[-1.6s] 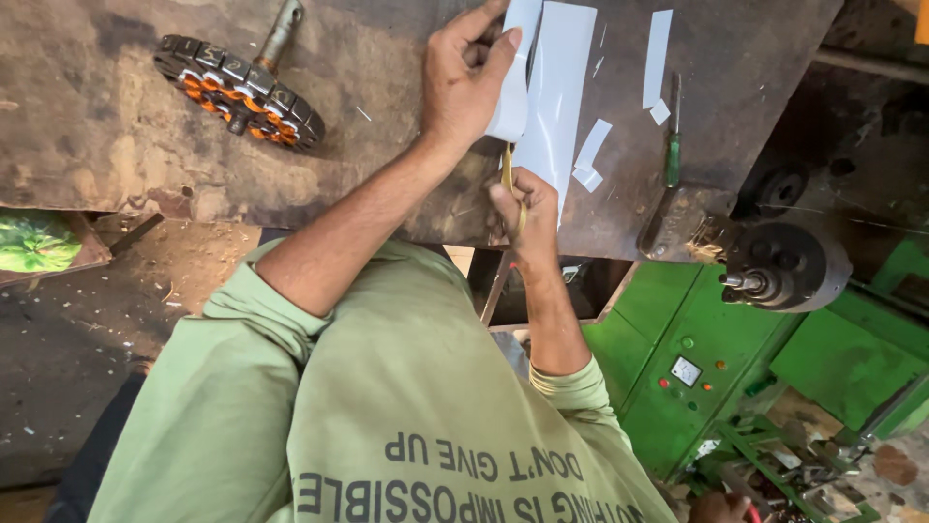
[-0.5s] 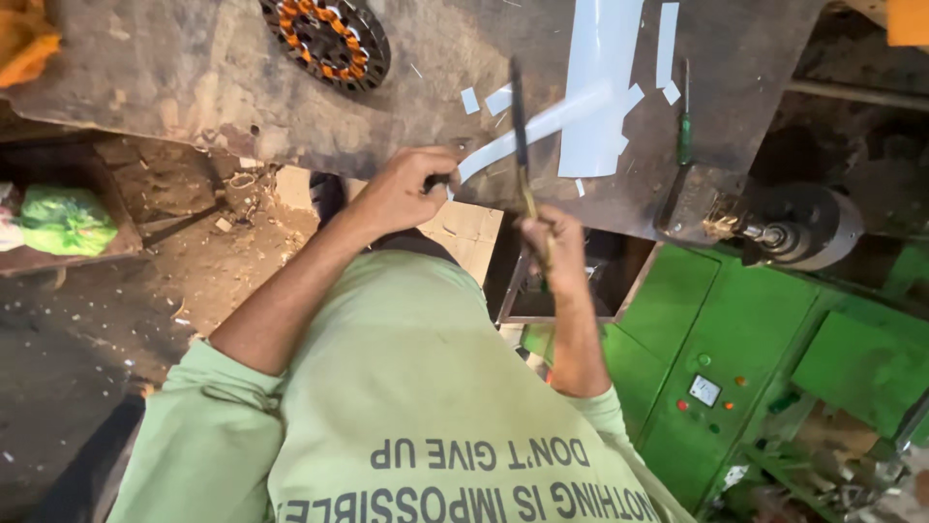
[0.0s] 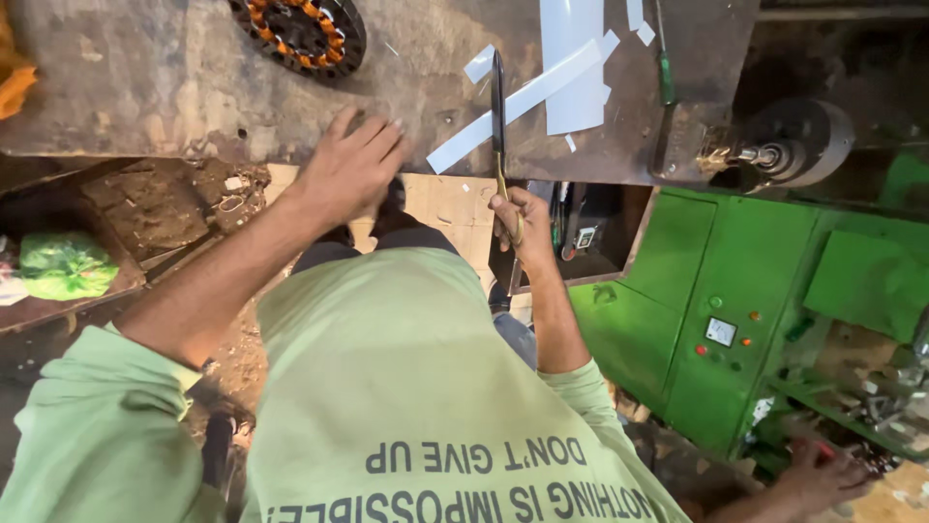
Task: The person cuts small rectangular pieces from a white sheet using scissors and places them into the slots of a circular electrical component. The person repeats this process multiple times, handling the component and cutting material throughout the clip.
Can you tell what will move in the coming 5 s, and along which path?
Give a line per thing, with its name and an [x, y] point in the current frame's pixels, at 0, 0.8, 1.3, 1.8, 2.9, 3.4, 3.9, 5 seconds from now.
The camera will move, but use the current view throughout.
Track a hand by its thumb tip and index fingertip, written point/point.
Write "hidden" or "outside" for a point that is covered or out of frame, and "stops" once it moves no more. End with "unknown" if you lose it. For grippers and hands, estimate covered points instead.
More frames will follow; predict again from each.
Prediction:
gold-handled scissors: [501, 160] [449, 197] [451, 207] [433, 241] [481, 148] [538, 120] stops
circular stator with copper coils and shaft: [298, 26] [298, 26] [298, 26] [298, 26] [298, 26] [298, 26] [415, 79] [388, 5]
long white strip: [515, 105] [454, 103] [447, 98] [445, 97] [528, 113] stops
small white rectangular piece: hidden hidden hidden hidden hidden [444, 119] hidden [438, 69]
tiny white rectangular piece: hidden hidden hidden [353, 158] [357, 100] [481, 115] stops
left hand: [373, 171]/[404, 138] [356, 173]/[352, 157] [348, 163]/[343, 153] [344, 158]/[337, 148] [346, 107]/[330, 103] [318, 94]/[305, 73] [419, 108]/[411, 70] [415, 93]/[423, 37]
right hand: [493, 199]/[493, 212] [458, 246]/[467, 259] [461, 252]/[466, 264] [458, 276]/[455, 284] [473, 198]/[485, 182] [425, 186]/[445, 123] [441, 218]/[443, 207] [437, 81]/[444, 69]

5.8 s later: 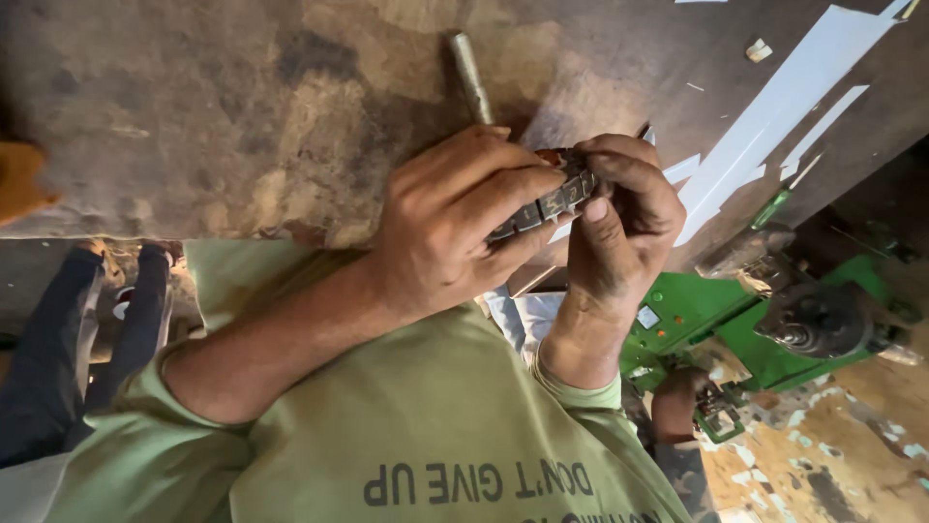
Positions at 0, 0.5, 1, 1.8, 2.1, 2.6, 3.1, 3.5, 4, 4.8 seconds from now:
circular stator with copper coils and shaft: [544, 200] hidden hidden [568, 168] [561, 165] [555, 172] [562, 176] [570, 165] [569, 178] [546, 181]
small white rectangular piece: hidden hidden hidden [571, 181] [583, 201] [586, 193] [573, 181] [591, 176] [600, 193] [572, 216]
right hand: [586, 204]/[595, 169] [393, 193]/[408, 171] [463, 199]/[455, 172] [575, 182]/[589, 183] [595, 204]/[598, 208] [567, 220]/[588, 201] [574, 188]/[573, 200] [578, 194]/[595, 188] [615, 189]/[621, 161] [590, 212]/[606, 212]

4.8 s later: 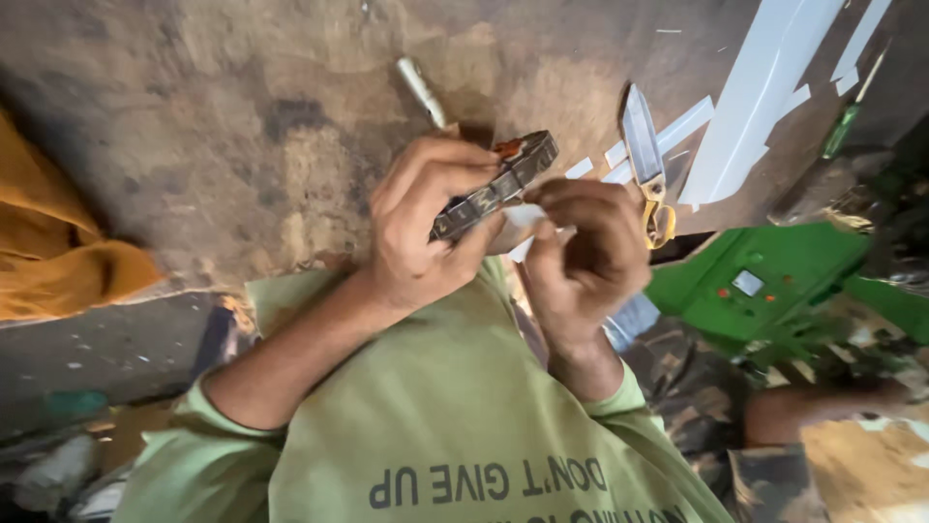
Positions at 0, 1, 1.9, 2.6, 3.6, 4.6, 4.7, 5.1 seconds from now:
gold-handled scissors: [649, 177] [649, 177] [614, 192] [508, 259] [513, 241] [595, 106] stops
circular stator with copper coils and shaft: [493, 186] [515, 181] [467, 267] [467, 267] [467, 267] [491, 210] [498, 204] [491, 182]
small white rectangular piece: [523, 216] [551, 183] [492, 211] [475, 215] [496, 236] [507, 221] [508, 209] [514, 180]
left hand: [500, 203]/[485, 171] [508, 200]/[518, 143] [499, 216]/[502, 187] [470, 215]/[473, 196] [492, 240]/[496, 225] [485, 231]/[507, 192] [489, 222]/[511, 185] [473, 198]/[498, 160]
right hand: [541, 209]/[558, 205] [557, 184]/[562, 204] [611, 249]/[641, 217] [478, 339]/[532, 294] [490, 304]/[538, 297] [504, 240]/[521, 233] [504, 228]/[519, 224] [521, 197]/[524, 212]

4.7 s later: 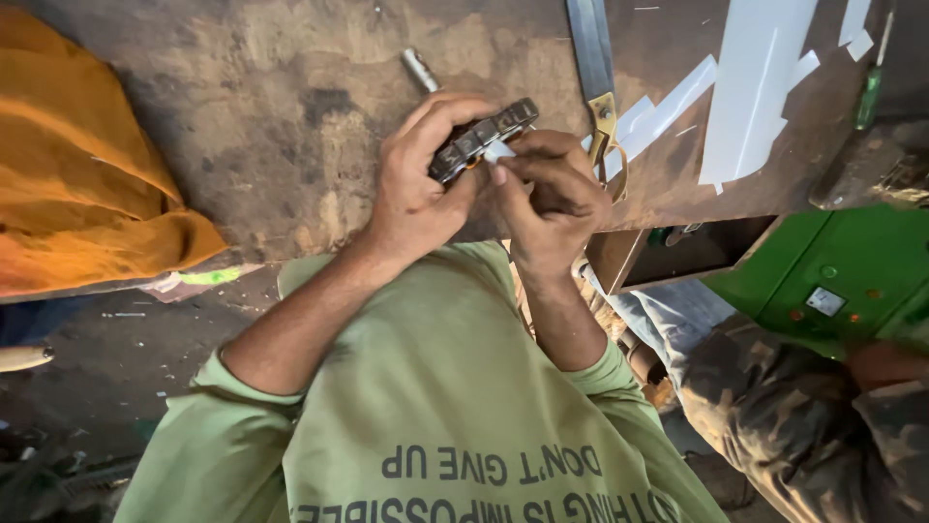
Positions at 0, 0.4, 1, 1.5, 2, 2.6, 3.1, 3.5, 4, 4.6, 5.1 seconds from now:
gold-handled scissors: [601, 105] [601, 105] [601, 105] [601, 105] [601, 105] [601, 105] [601, 105] [601, 105] [601, 105] [541, 54] [506, 207]
circular stator with copper coils and shaft: [483, 139] [473, 119] [453, 102] [424, 99] [396, 98] [371, 80] [372, 52] [408, 42] [354, 159] stops
small white rectangular piece: [498, 151] [502, 127] [494, 113] [466, 123] hidden hidden hidden hidden [515, 180] hidden hidden
left hand: [480, 161]/[487, 112] [465, 143]/[475, 95] [463, 136]/[460, 87] [480, 136]/[447, 99] [461, 127]/[431, 102] [442, 139]/[427, 97] [459, 130]/[424, 95] [474, 111]/[448, 41] [476, 181]/[488, 141] [438, 243]/[490, 175] [441, 224]/[439, 200]
right hand: [497, 170]/[510, 164] [510, 141]/[515, 155] [489, 128]/[499, 121] [506, 108]/[510, 76] [480, 112]/[485, 84] [457, 105]/[470, 86] [462, 90]/[480, 72] [500, 94]/[511, 86] [525, 187]/[530, 186] [553, 154]/[577, 123] [511, 257]/[523, 275]

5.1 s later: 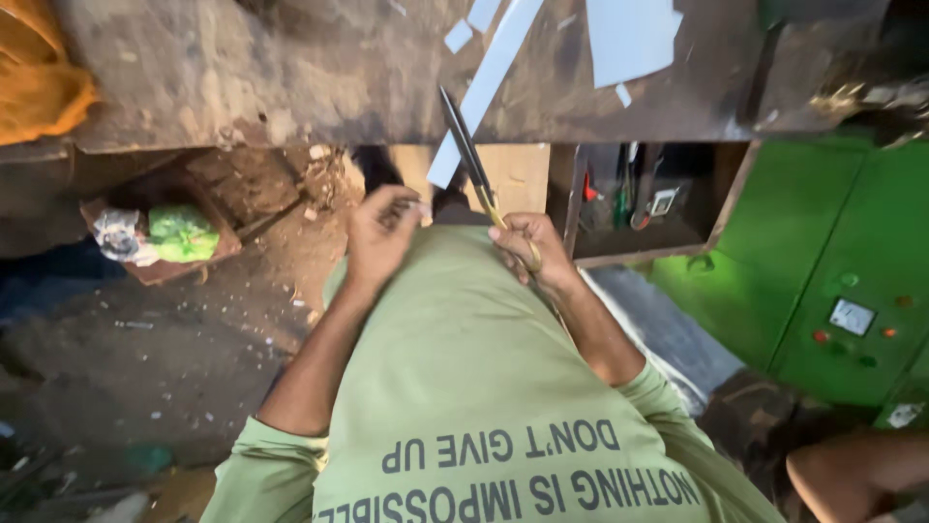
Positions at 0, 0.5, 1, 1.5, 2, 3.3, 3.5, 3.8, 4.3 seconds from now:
gold-handled scissors: [483, 189] [478, 190] [537, 207] [654, 75] [648, 79] [552, 256] [541, 255] [541, 250] [543, 239]
long white strip: [486, 80] [462, 97] [461, 111] [531, 149] [523, 151] [506, 132] [518, 132] [537, 138] [542, 129]
small white rectangular piece: hidden [443, 177] [470, 181] [527, 244] [519, 245] [506, 192] [510, 186] [516, 195] [507, 189]
left hand: [420, 205]/[416, 182] [436, 180]/[434, 166] [457, 189]/[454, 176] [509, 252]/[508, 233] [500, 256]/[495, 239] [483, 201]/[473, 186] [486, 198]/[476, 180] [498, 204]/[487, 187] [485, 200]/[477, 182]
right hand: [489, 230]/[504, 248] [486, 227]/[500, 244] [539, 247]/[535, 262] [557, 186]/[579, 159] [543, 183]/[579, 156] [538, 303]/[535, 301] [557, 343]/[533, 308] [555, 351]/[529, 300] [538, 321]/[528, 297]

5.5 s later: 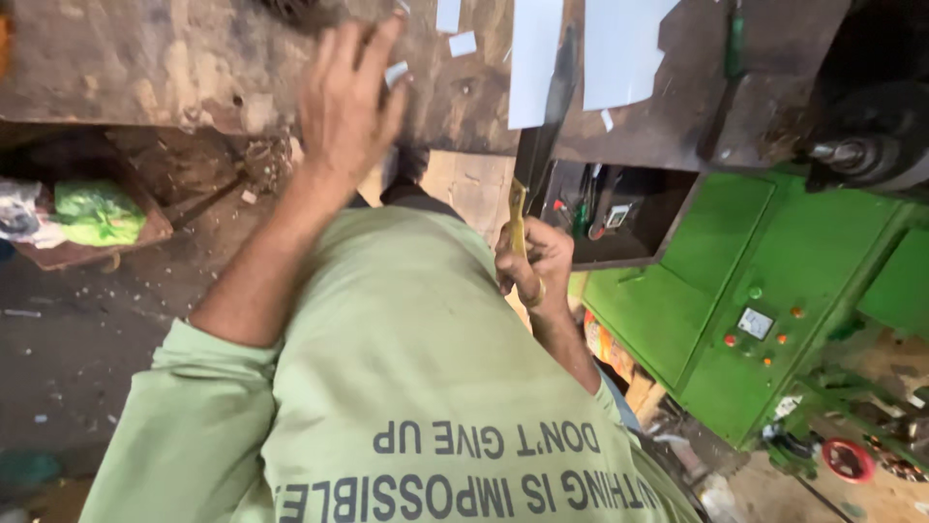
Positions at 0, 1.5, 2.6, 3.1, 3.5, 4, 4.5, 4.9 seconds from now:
gold-handled scissors: [521, 189] [541, 202] [527, 203] [536, 195] [534, 195] [531, 198] [516, 208] [515, 194]
long white strip: [534, 58] [613, 48] [603, 9] [614, 28] [609, 23] outside outside outside
small white rectangular piece: [395, 73] [376, 114] [376, 114] [376, 114] [376, 114] hidden hidden hidden
longer white rectangular piece: [449, 15] [449, 15] [449, 15] [449, 15] [449, 15] [574, 83] [559, 69] [539, 22]
left hand: [405, 82]/[402, 33] [554, 140]/[540, 125] [557, 95]/[548, 16] [553, 136]/[551, 82] [546, 140]/[544, 86] [577, 102]/[571, 15] [532, 156]/[517, 143] [536, 85]/outside
right hand: [501, 254]/[504, 253] [505, 280]/[503, 243] [485, 261]/[495, 257] [509, 277]/[503, 238] [493, 242]/[500, 242] [492, 242]/[499, 249] [485, 242]/[493, 246] [479, 240]/[487, 248]

